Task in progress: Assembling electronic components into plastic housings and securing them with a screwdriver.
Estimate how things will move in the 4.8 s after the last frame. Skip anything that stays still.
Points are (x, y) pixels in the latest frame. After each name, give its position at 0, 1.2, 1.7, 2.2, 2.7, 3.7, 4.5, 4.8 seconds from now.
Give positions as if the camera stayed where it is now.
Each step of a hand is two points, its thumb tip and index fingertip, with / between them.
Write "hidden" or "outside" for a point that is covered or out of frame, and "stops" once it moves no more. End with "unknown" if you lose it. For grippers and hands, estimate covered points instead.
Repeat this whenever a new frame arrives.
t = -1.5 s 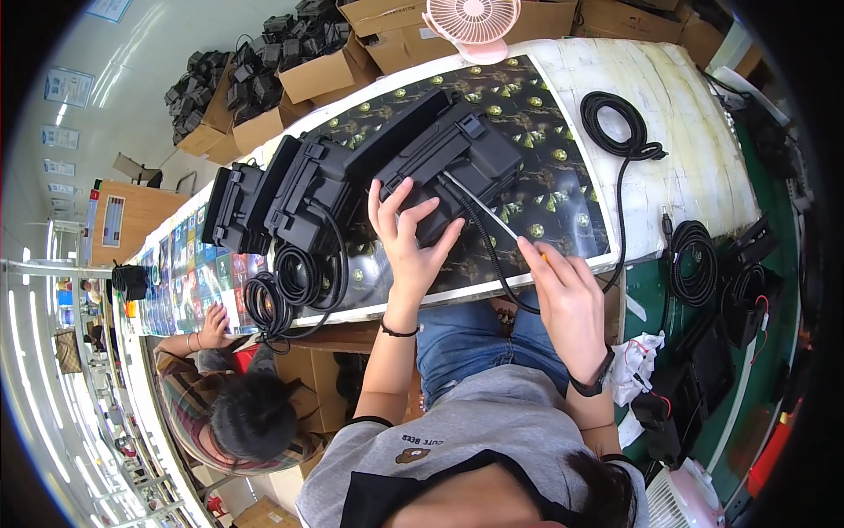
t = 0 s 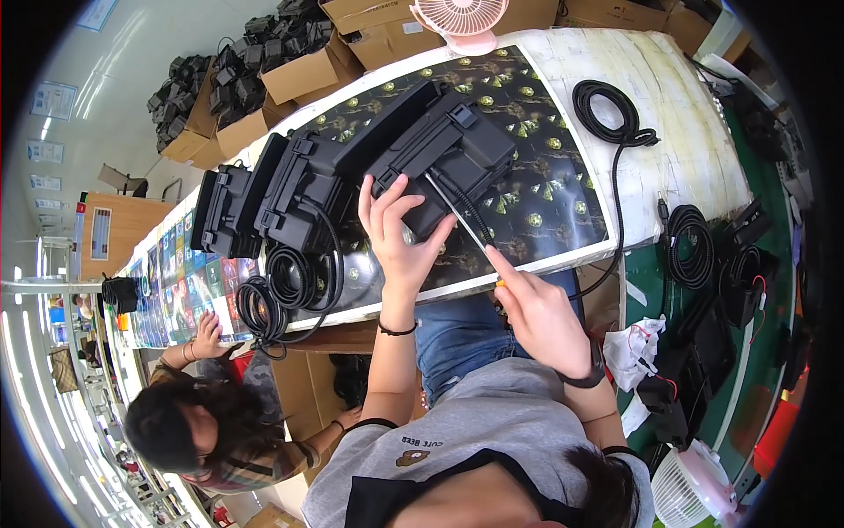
yellow-handled screwdriver: (477, 240) (584, 209) (578, 138) (578, 142) (597, 158) (643, 103) (625, 117) (628, 108)
black plastic housing with solar panel: (431, 152) (447, 146) (459, 173) (455, 211) (446, 215) (474, 191) (282, 198) (251, 199)
coiled black cable: (608, 114) (608, 114) (608, 114) (608, 114) (608, 114) (609, 112) (606, 110) (560, 113)
left hand: (447, 213)/(416, 197) (439, 185)/(412, 121) (469, 188)/(420, 100) (475, 249)/(444, 200) (485, 266)/(473, 249) (510, 214)/(501, 149) (276, 177)/(226, 176) (242, 184)/(199, 192)
right hand: (505, 290)/(496, 244) (575, 237)/(579, 196) (556, 167)/(562, 159) (533, 179)/(554, 174) (533, 190)/(564, 189) (608, 139)/(630, 133) (631, 149)/(640, 141) (593, 138)/(613, 148)

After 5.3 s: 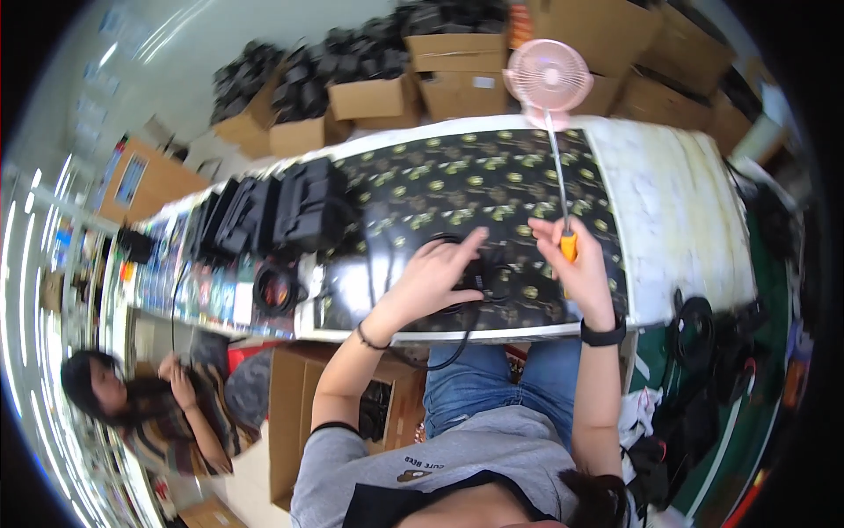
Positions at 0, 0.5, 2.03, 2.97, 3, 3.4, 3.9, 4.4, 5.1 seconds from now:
yellow-handled screwdriver: (563, 205) (769, 182) (786, 241) (698, 300) (696, 302) (694, 264) (655, 255) stops
coiled black cable: (455, 267) (457, 270) (317, 195) stops
black plastic housing with solar panel: hidden (787, 231) (759, 211) (616, 231) (612, 239) (605, 233) (575, 253) (570, 268) (571, 269)
coiled black cable: hidden hidden hidden (584, 250) (580, 258) (583, 260) (559, 291) (539, 294) (440, 210)
white connector with red wires: hidden hidden hidden (558, 182) (544, 195) (530, 195) (480, 284) (478, 287) (474, 292)
left hand: (474, 297)/(478, 232) (459, 299)/(445, 278) (315, 220)/(291, 199) (507, 280)/(519, 263) (518, 278)/(529, 261) (566, 282)/(583, 253) (563, 327)/(572, 312) (557, 330)/(557, 298) (462, 299)/(468, 262)
right hand: (541, 239)/(555, 241) (762, 163)/(760, 164) (784, 218)/(791, 224) (676, 298)/(681, 303) (679, 291)/(684, 297) (687, 255)/(695, 256) (657, 237)/(662, 233) (656, 240)/(646, 214) (660, 240)/(658, 239)

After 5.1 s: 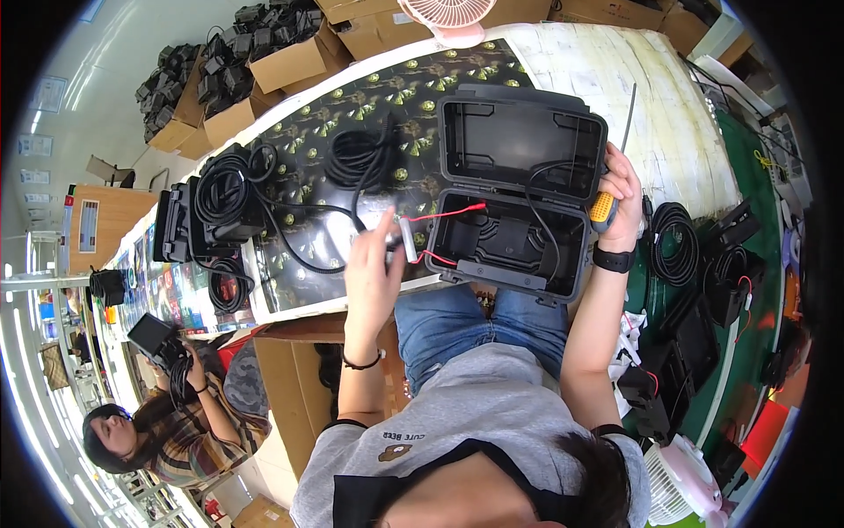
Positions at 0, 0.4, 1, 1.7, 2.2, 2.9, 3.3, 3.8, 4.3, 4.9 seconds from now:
yellow-handled screwdriver: (616, 165) (616, 165) (621, 160) (625, 162) (633, 167) (598, 117) (589, 114) (583, 124) (570, 126) (569, 128)
black plastic housing with solar panel: (517, 191) (518, 193) (519, 192) (522, 194) (520, 201) (476, 184) (474, 184) (466, 188) (462, 195) (458, 197)
white connector with red wires: (407, 238) (422, 262) (511, 257) (510, 243) (505, 253) (476, 224) hidden hidden hidden hidden
left hand: (398, 247)/(391, 207) (423, 284)/(422, 243) (490, 254)/(522, 242) (461, 295)/(468, 270) (485, 287)/(553, 285) (478, 267)/(509, 208) (482, 266)/(500, 212) (442, 255)/(425, 227) (419, 247)/(383, 242) (445, 271)/(406, 221)
right hand: (617, 145)/(614, 144) (616, 146)/(610, 140) (615, 151)/(597, 120) (617, 153)/(599, 118) (622, 163)/(605, 122) (562, 131)/(543, 115) (554, 133)/(546, 113) (544, 153)/(540, 127) (532, 156)/(526, 135) (531, 150)/(526, 129)

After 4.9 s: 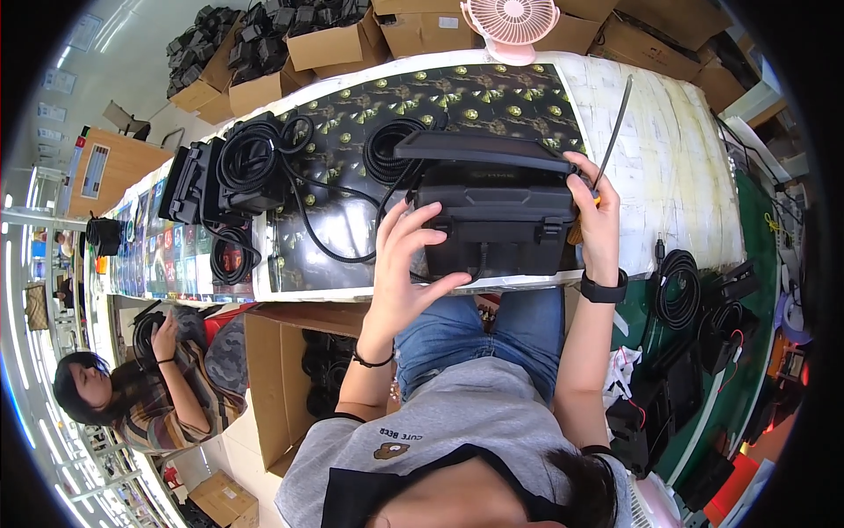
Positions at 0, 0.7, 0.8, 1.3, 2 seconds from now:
yellow-handled screwdriver: (604, 164) (610, 224) (624, 225) (547, 232) (545, 228)
black plastic housing with solar panel: (491, 209) (501, 213) (503, 213) (521, 206) (541, 180)
left hand: (464, 279)/(439, 223) (454, 271)/(454, 234) (455, 272)/(457, 235) (481, 259)/(491, 209) (508, 230)/(510, 165)
right hand: (566, 177)/(564, 156) (559, 244)/(572, 226) (558, 244)/(572, 221) (561, 234)/(573, 206) (560, 242)/(588, 195)

